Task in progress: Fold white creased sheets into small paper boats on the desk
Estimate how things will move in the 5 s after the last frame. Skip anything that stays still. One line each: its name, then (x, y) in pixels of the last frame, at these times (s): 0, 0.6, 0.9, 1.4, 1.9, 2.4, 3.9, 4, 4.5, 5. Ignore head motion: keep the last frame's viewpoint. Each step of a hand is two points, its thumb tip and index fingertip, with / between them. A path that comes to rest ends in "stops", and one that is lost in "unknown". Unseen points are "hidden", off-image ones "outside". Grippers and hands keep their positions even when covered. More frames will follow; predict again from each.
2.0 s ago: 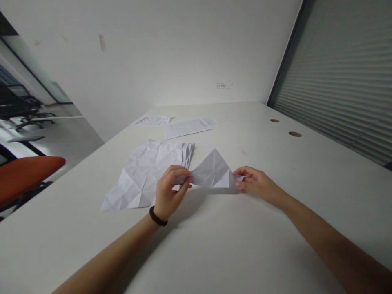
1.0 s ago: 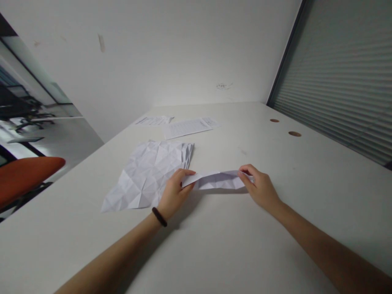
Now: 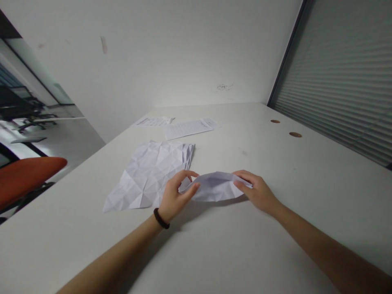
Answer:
white folded paper sheet: (217, 186) (219, 182) (218, 182) (222, 174) (222, 182) (219, 171) (214, 175) (214, 175) (214, 176) (216, 179)
left hand: (198, 181)/(197, 179) (196, 177)/(191, 174) (190, 174)/(186, 170) (193, 174)/(194, 170) (204, 187)/(206, 177) (199, 182)/(203, 173) (187, 185)/(200, 173) (187, 186)/(199, 173) (191, 185)/(200, 173) (197, 186)/(198, 171)
right hand: (234, 181)/(228, 178) (238, 174)/(232, 168) (236, 194)/(228, 168) (238, 181)/(235, 171) (237, 176)/(239, 160) (243, 170)/(239, 161) (240, 174)/(242, 168) (240, 174)/(244, 171) (245, 174)/(247, 177) (244, 175)/(246, 178)

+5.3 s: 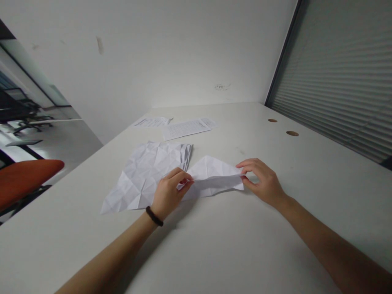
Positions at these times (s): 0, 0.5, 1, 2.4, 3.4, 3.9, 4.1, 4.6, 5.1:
left hand: (191, 181)/(192, 182) (187, 179)/(189, 182) (188, 178)/(189, 181) (188, 177)/(188, 180) (198, 196)/(201, 197) (201, 194)/(206, 194) (199, 193)/(207, 192) (190, 183)/(202, 179) (200, 207)/(212, 191)
right hand: (244, 174)/(242, 176) (248, 171)/(242, 172) (248, 172)/(240, 170) (247, 173)/(242, 172) (240, 175)/(238, 171) (241, 180)/(237, 171) (241, 182)/(235, 171) (237, 174)/(237, 163) (238, 187)/(234, 189)

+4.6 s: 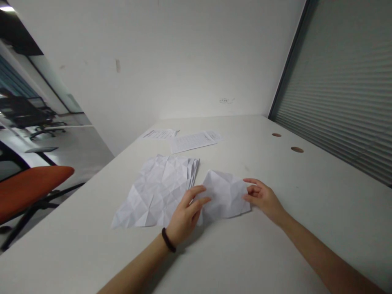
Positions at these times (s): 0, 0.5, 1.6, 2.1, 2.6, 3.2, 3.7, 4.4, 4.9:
white folded paper sheet: (222, 196) (218, 201) (220, 201) (222, 204) (228, 210) (236, 233) (230, 215) (231, 215) (225, 198)
left hand: (199, 205)/(211, 201) (207, 229)/(219, 213) (217, 228)/(222, 212) (217, 233)/(225, 214) (211, 224)/(223, 221) (228, 253)/(227, 224) (220, 243)/(229, 226) (207, 217)/(214, 212) (213, 207)/(206, 199)
right hand: (244, 197)/(243, 184) (245, 209)/(241, 211) (246, 211)/(244, 211) (243, 207)/(240, 198) (239, 207)/(235, 192) (231, 217)/(224, 199) (236, 211)/(233, 199) (244, 210)/(239, 190) (248, 204)/(227, 194)

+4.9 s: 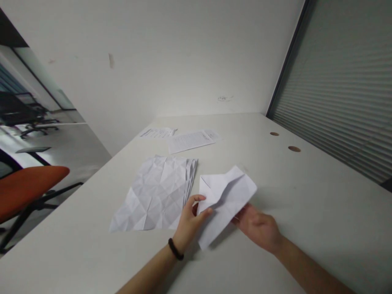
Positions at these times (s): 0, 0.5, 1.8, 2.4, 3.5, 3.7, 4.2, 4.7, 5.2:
white folded paper sheet: (224, 201) (269, 187) (222, 208) (215, 207) (221, 224) (222, 227) (219, 222) (225, 221) (223, 216)
left hand: (212, 210)/(205, 201) (211, 218)/(211, 198) (210, 220)/(217, 209) (206, 208)/(198, 187) (217, 230)/(220, 208) (216, 230)/(221, 209) (223, 238)/(220, 208) (226, 250)/(225, 212) (218, 231)/(219, 201)
right hand: (248, 209)/(226, 197) (259, 194)/(257, 190) (227, 221)/(223, 207) (230, 207)/(222, 203) (232, 230)/(214, 211) (232, 232)/(212, 213) (225, 234)/(224, 229) (231, 209)/(228, 197) (222, 222)/(222, 195)

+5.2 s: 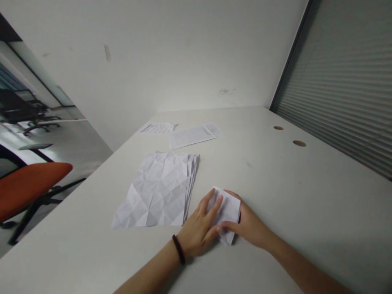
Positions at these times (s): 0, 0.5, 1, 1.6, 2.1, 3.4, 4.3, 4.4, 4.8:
white folded paper sheet: (226, 213) (227, 205) (225, 209) (226, 213) (224, 211) (222, 214) (225, 212) (224, 209) (223, 207)
left hand: (221, 229)/(222, 197) (222, 226)/(224, 200) (221, 225)/(227, 226) (225, 239)/(228, 215) (223, 229)/(226, 221) (208, 206)/(204, 186) (214, 222)/(224, 210) (215, 217)/(221, 213) (214, 215)/(220, 206)
right hand: (225, 219)/(224, 192) (229, 226)/(217, 211) (235, 219)/(221, 209) (230, 213)/(229, 207) (240, 220)/(228, 215) (231, 204)/(236, 179) (235, 219)/(223, 209) (234, 217)/(225, 211) (233, 207)/(222, 201)

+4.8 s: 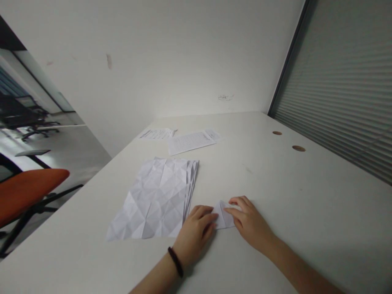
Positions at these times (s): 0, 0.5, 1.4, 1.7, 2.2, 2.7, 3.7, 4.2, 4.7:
white folded paper sheet: (223, 216) (221, 224) (221, 227) (223, 232) (227, 239) (225, 222) (221, 221) stops
left hand: (214, 225)/(221, 215) (212, 226)/(219, 208) (212, 220)/(219, 213) (210, 227)/(217, 204) (217, 231)/(224, 215) (213, 219)/(214, 220) (216, 231)/(224, 218) (215, 225)/(220, 218) (220, 233)/(224, 226)
right hand: (233, 216)/(222, 210) (231, 220)/(217, 212) (225, 215)/(224, 218) (223, 224)/(218, 212) (225, 229)/(222, 220) (224, 222)/(226, 218) (227, 224)/(219, 217) (228, 220)/(219, 214) (225, 232)/(221, 226)

